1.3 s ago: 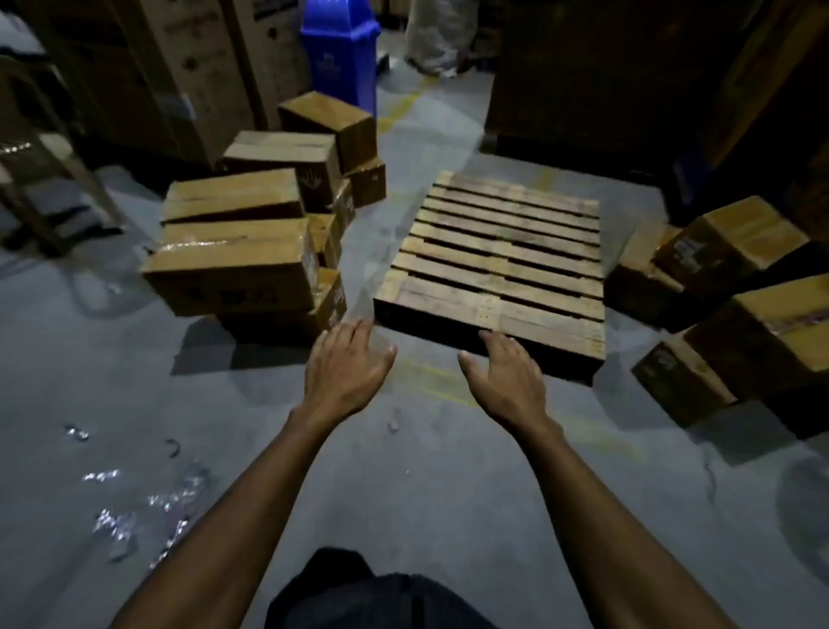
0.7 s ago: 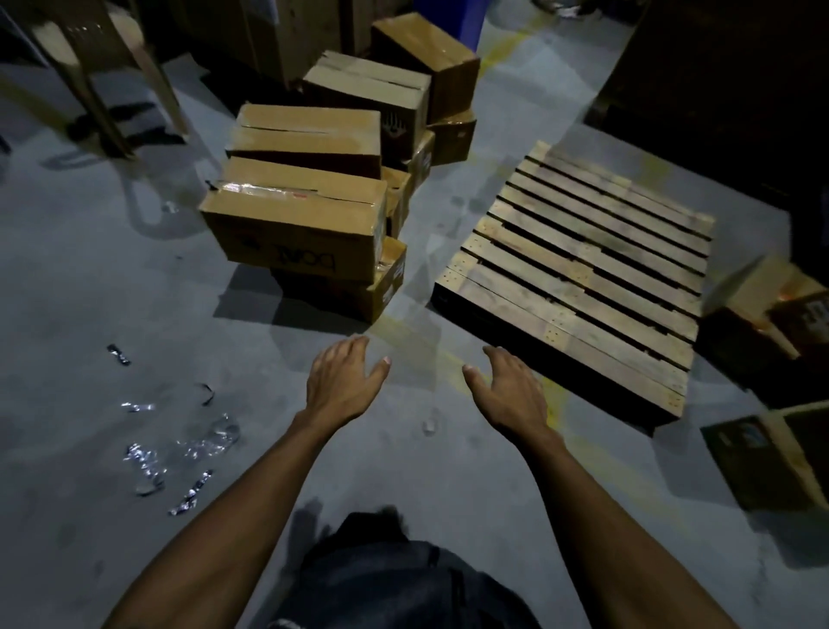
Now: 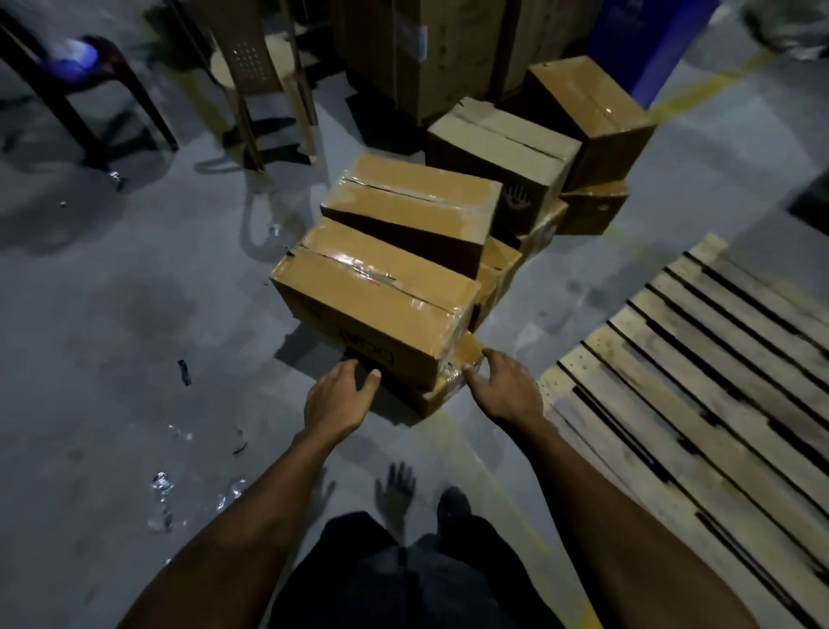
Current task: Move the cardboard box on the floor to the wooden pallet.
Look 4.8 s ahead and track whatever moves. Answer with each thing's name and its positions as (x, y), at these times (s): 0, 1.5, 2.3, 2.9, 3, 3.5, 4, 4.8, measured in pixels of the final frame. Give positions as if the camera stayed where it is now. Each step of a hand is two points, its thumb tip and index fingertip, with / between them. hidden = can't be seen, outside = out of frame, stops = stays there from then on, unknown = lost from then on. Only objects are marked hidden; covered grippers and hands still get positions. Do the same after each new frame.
brown cardboard box with split seam and red mark: (376, 298) (369, 292) (406, 331) (539, 335) (576, 342) (670, 336) (652, 345) (646, 354)
left hand: (374, 370)/(353, 360) (365, 292)/(367, 319) (379, 328)/(377, 346) (507, 318)/(490, 334) (546, 316)/(523, 330) (645, 312)/(628, 317) (629, 328)/(613, 327) (603, 353)/(578, 351)
right hand: (464, 360)/(483, 349) (410, 271)/(430, 270) (450, 321)/(477, 333) (592, 369)/(613, 398) (625, 380)/(645, 413) (707, 376)/(712, 409) (674, 379)/(673, 404) (658, 391)/(660, 405)

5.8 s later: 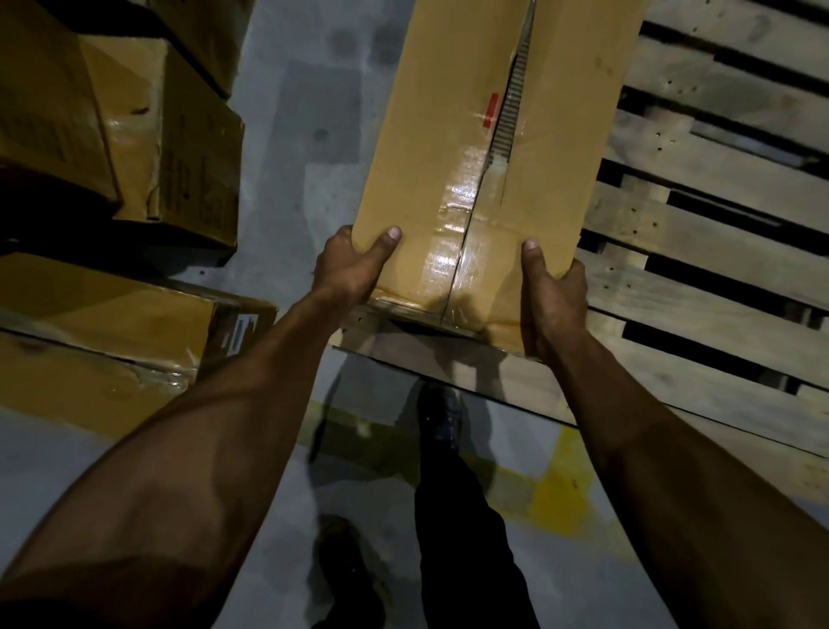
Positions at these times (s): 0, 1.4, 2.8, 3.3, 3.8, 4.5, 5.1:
brown cardboard box with split seam and red mark: (492, 156) (527, 154) stops
small yellow-brown taped cardboard box: (117, 344) (116, 344) (57, 447) (5, 561) outside stops
brown cardboard box with pale patches and clear tape: (49, 117) (49, 117) (49, 117) (49, 117) (49, 117) (49, 117) outside
left hand: (394, 224)/(370, 229) (82, 427)/(109, 441) (57, 522)/(81, 519) (80, 590)/(96, 594) outside outside outside
right hand: (530, 237)/(551, 251) (168, 324)/(201, 274) (98, 439)/(126, 399) (80, 502)/(74, 464) outside outside outside

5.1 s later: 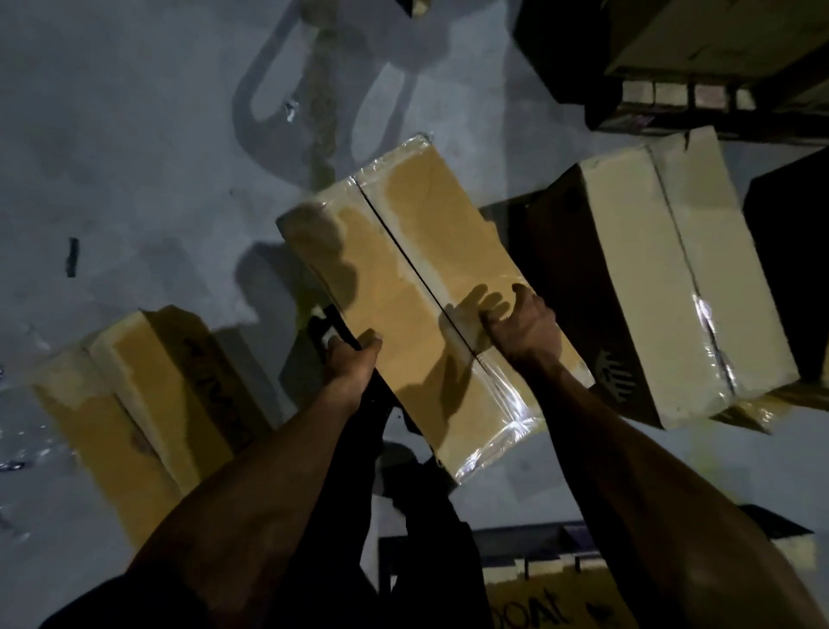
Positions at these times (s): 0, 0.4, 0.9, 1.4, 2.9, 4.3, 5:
brown cardboard box with pale patches and clear tape: (427, 305) (425, 293) (453, 313) (538, 423) outside outside outside
left hand: (384, 321)/(347, 337) (397, 313)/(392, 336) (400, 291)/(382, 293) (520, 384)/(445, 322) outside outside outside
right hand: (485, 303)/(522, 285) (482, 271)/(529, 249) (521, 300)/(567, 315) (687, 551)/(689, 583) outside outside outside

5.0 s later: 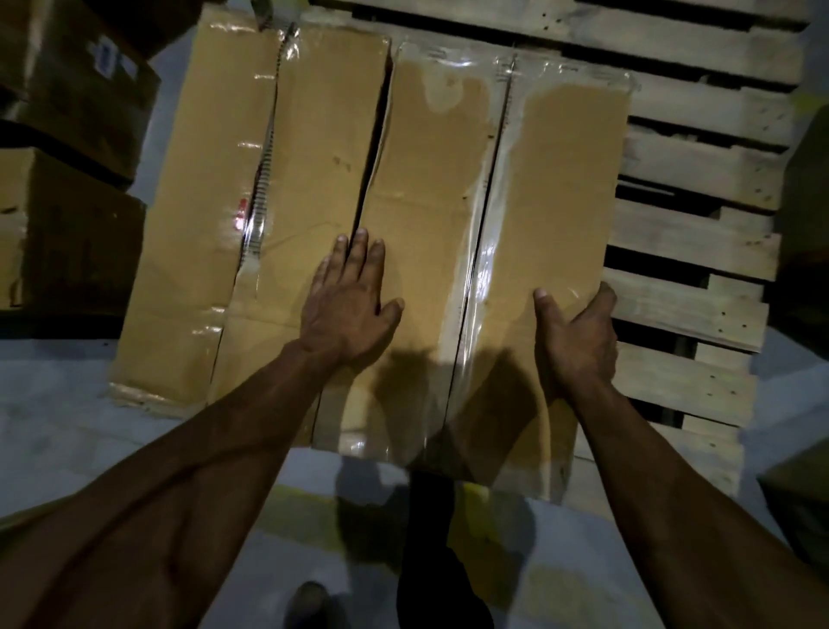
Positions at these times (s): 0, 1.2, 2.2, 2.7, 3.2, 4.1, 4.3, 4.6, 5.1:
brown cardboard box with pale patches and clear tape: (477, 266) (485, 250) (456, 247) stops
left hand: (403, 296)/(372, 233) (307, 434)/(327, 366) outside/(282, 627) unknown
right hand: (542, 287)/(591, 286) (462, 456)/(539, 416) outside unknown

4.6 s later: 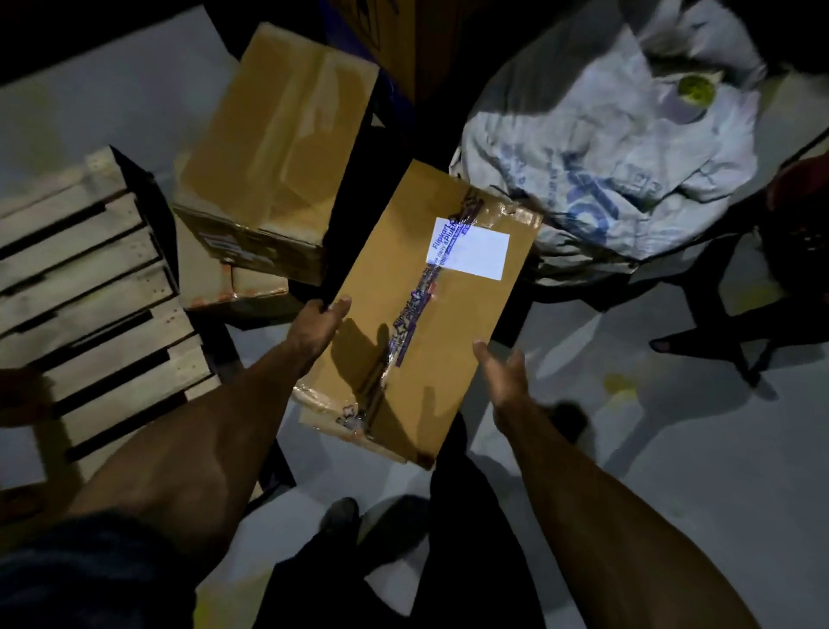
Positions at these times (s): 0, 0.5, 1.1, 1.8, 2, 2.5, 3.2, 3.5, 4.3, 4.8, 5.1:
cardboard box with Flipkart tape and white label: (417, 309) (416, 324) (421, 331) (327, 447) (265, 515) (154, 578) (54, 501) (55, 476) (132, 425) (153, 410) (140, 401)
left hand: (346, 298)/(334, 305) (381, 282)/(355, 298) (374, 293)/(351, 312) (147, 615)/(158, 613) outside outside outside outside outside outside outside
right hand: (475, 339)/(515, 349) (458, 322)/(478, 342) (456, 330)/(459, 342) (362, 545)/(384, 543) outside outside outside outside outside/(28, 434) (62, 431)/(97, 424) (37, 429)/(88, 416)

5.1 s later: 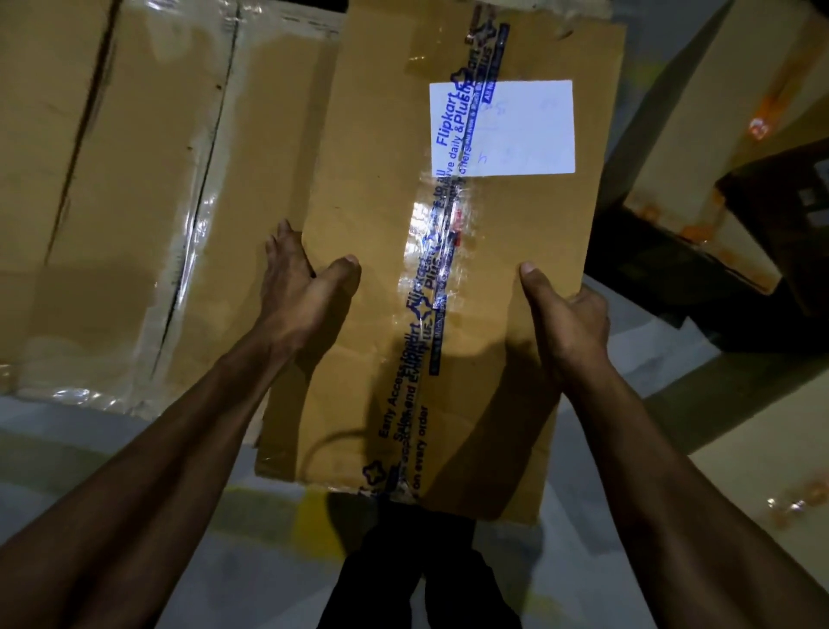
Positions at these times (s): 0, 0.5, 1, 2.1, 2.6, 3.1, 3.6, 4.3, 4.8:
cardboard box with Flipkart tape and white label: (443, 259) (420, 247) (418, 248) (423, 335) (415, 342) (412, 342) (409, 335) (437, 390) (437, 390)
left hand: (352, 254)/(280, 218) (361, 294)/(297, 231) (353, 311)/(301, 242) (319, 401)/(265, 366) (324, 418)/(258, 376) (311, 461)/(271, 382) (290, 444)/(271, 391) outside unknown
right hand: (525, 264)/(534, 282) (501, 259)/(538, 265) (508, 269)/(542, 267) (508, 369)/(523, 369) (506, 380)/(523, 378) (507, 380)/(530, 377) (504, 376)/(531, 375) outside unknown

